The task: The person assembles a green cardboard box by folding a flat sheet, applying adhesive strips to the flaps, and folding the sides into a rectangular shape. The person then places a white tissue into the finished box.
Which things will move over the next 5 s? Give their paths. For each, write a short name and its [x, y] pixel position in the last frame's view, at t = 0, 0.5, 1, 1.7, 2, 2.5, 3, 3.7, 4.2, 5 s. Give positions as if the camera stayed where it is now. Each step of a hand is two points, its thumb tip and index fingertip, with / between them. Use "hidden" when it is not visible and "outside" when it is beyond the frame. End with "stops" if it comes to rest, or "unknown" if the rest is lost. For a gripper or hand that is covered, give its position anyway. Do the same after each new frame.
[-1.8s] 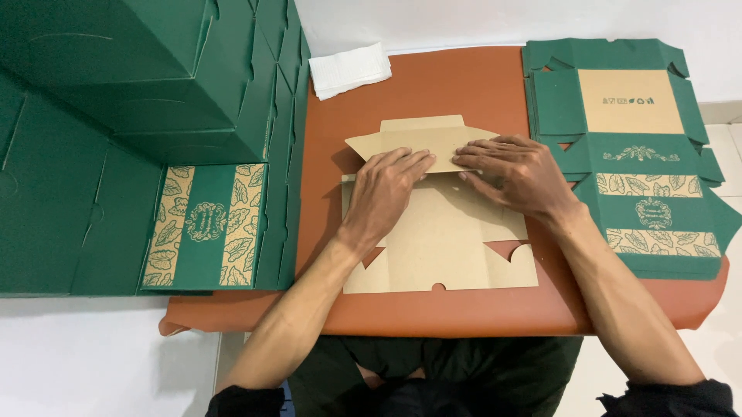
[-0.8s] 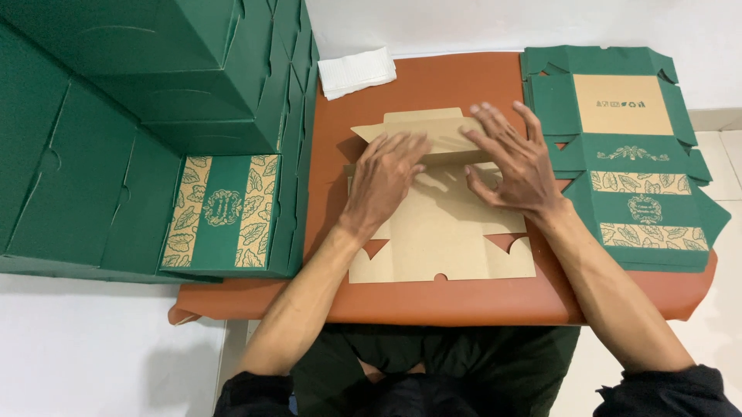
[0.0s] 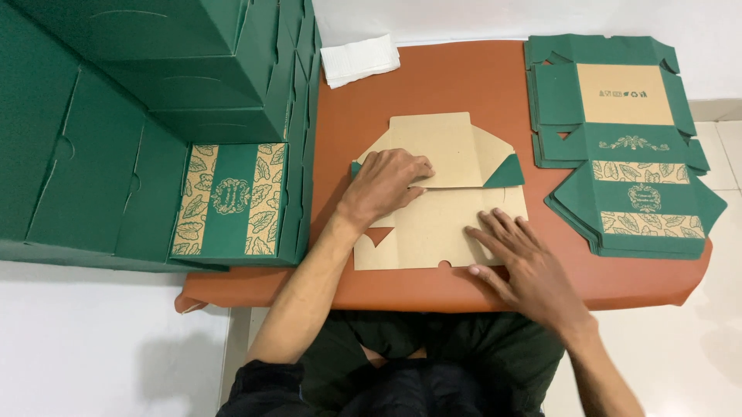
green and tan cardboard box: [438, 195] [442, 191] [442, 191] [442, 185] [443, 184] [442, 181] stops
left hand: [416, 190]/[425, 179] [428, 168]/[439, 164] [424, 154]/[441, 138] [436, 175]/[459, 134] [449, 200]/[463, 158] [448, 198]/[464, 150] [394, 236]/[360, 215] [436, 279]/[392, 234] [418, 259]/[416, 215] [435, 270]/[434, 237]
right hand: [468, 269]/[467, 230] [467, 265]/[466, 233] [467, 266]/[467, 233] [483, 259]/[515, 231] [484, 259]/[473, 234] [456, 263]/[454, 255] [464, 263]/[458, 257] [456, 262]/[457, 253] [477, 253]/[473, 232] [455, 264]/[456, 239]

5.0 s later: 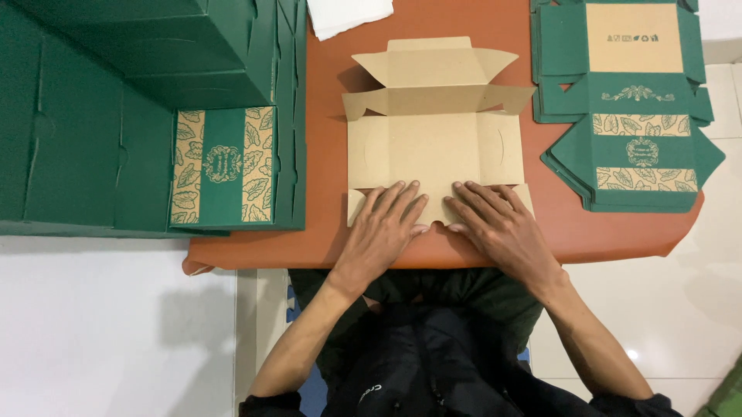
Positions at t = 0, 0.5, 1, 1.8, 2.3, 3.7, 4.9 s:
green and tan cardboard box: [435, 139] [435, 122] [432, 120] [435, 140] [436, 140] [438, 139] [446, 141]
left hand: [428, 231]/[427, 199] [417, 160]/[425, 125] [424, 173]/[425, 135] [443, 225]/[445, 191] [440, 222]/[445, 191] [400, 120]/[385, 104] [384, 149]/[380, 126]
right hand: [447, 225]/[448, 201] [451, 153]/[439, 141] [432, 170]/[433, 134] [500, 125]/[489, 106] [497, 104]/[487, 74] [457, 152]/[442, 134] [564, 79]/[540, 78]

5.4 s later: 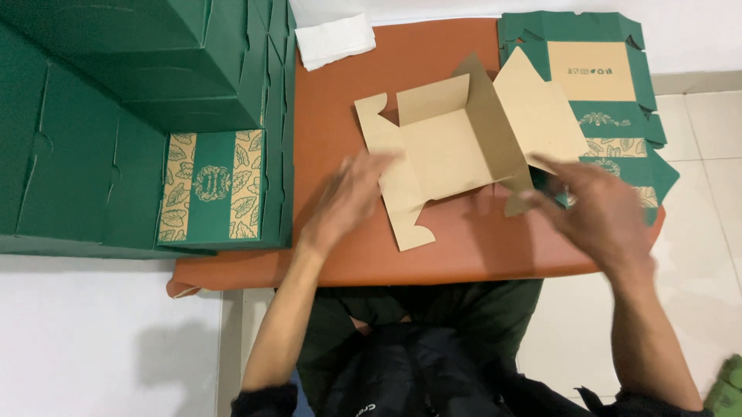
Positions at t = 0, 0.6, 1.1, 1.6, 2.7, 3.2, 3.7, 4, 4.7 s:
green and tan cardboard box: [458, 148] [452, 134] [449, 137] [438, 139] [449, 133] stops
left hand: [364, 184]/[400, 157] [395, 197]/[392, 195] [408, 185]/[408, 179] [410, 183]/[409, 168] [424, 180]/[416, 175] [430, 186]/[428, 176] [431, 187]/[424, 184] stops
right hand: [526, 196]/[534, 155] [442, 177]/[442, 176] [437, 189]/[435, 185] [427, 185]/[430, 182] [529, 197]/[477, 179] [474, 186]/[486, 178] [468, 181]/[478, 174] [462, 182]/[476, 173] [452, 187]/[462, 181]

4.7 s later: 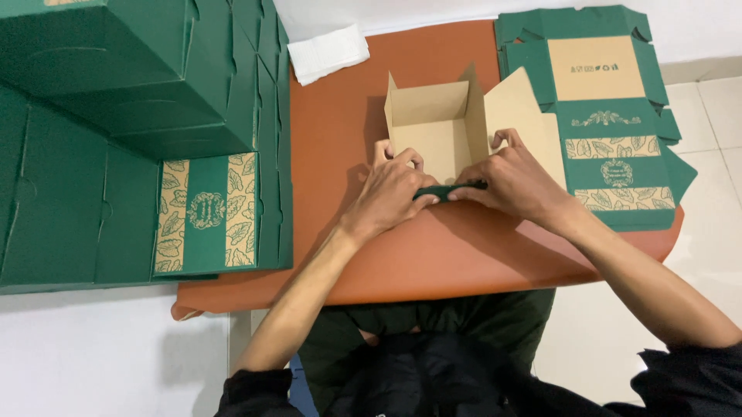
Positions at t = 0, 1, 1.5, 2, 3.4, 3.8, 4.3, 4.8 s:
green and tan cardboard box: [450, 137] [437, 164] [424, 156] [402, 148] [394, 139] stops
left hand: [433, 198]/[426, 198] [367, 201]/[388, 181] [419, 196]/[415, 197] [422, 188]/[424, 183] [403, 208]/[403, 202] [406, 180]/[398, 174] [410, 181]/[406, 172] [422, 182]/[426, 172]
right hand: [455, 197]/[465, 190] [487, 164]/[477, 161] [490, 114]/[462, 114] [480, 179]/[483, 178] [433, 180]/[450, 161] [432, 183]/[445, 157] [430, 182]/[445, 157] [427, 173]/[445, 162]

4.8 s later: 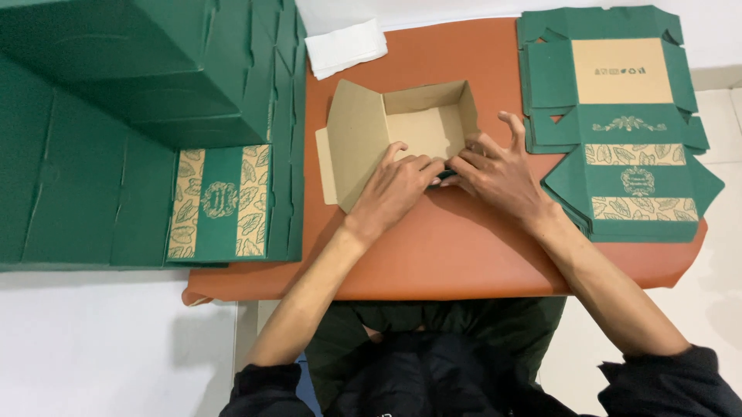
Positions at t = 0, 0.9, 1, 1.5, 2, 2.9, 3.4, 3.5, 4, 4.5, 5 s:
green and tan cardboard box: [407, 136] [436, 168] [437, 165] [446, 167] [443, 156] [448, 174] [447, 174] [443, 178] [444, 179] [450, 154] [448, 141]
left hand: [434, 182]/[439, 171] [386, 215]/[415, 200] [385, 221]/[407, 197] [376, 119]/[354, 95] [377, 107]/[381, 80] [386, 192]/[397, 155] [395, 213]/[400, 161] [402, 224]/[406, 166] [419, 219]/[405, 167] [394, 80]/[378, 71] [379, 60]/[371, 62]
right hand: [440, 173]/[458, 162] [495, 168]/[485, 133] [493, 178]/[490, 136] [486, 98]/[497, 76] [516, 112]/[535, 95] [493, 180]/[494, 155] [494, 220]/[488, 160] [489, 225]/[482, 165] [498, 216]/[485, 155] [500, 83]/[508, 58] [500, 76]/[506, 49]

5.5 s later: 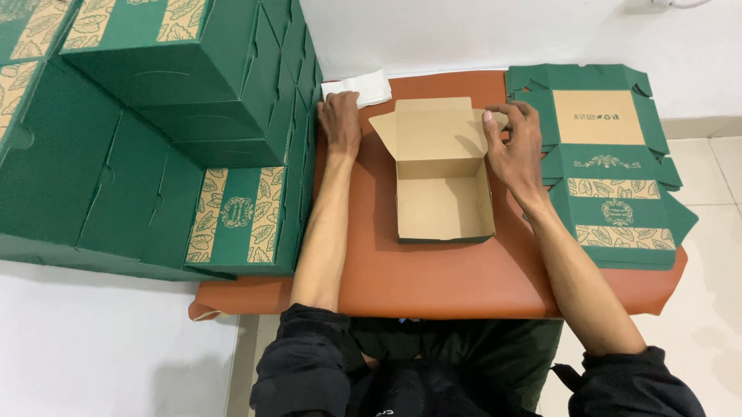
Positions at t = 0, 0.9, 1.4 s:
white tissue: [358, 89] [376, 39] [462, 144]
left hand: [350, 103]/[350, 95] [347, 62]/[349, 43] [431, 170]/[446, 152]
right hand: [490, 112]/[490, 108] [496, 115]/[498, 100] [503, 120]/[475, 135]

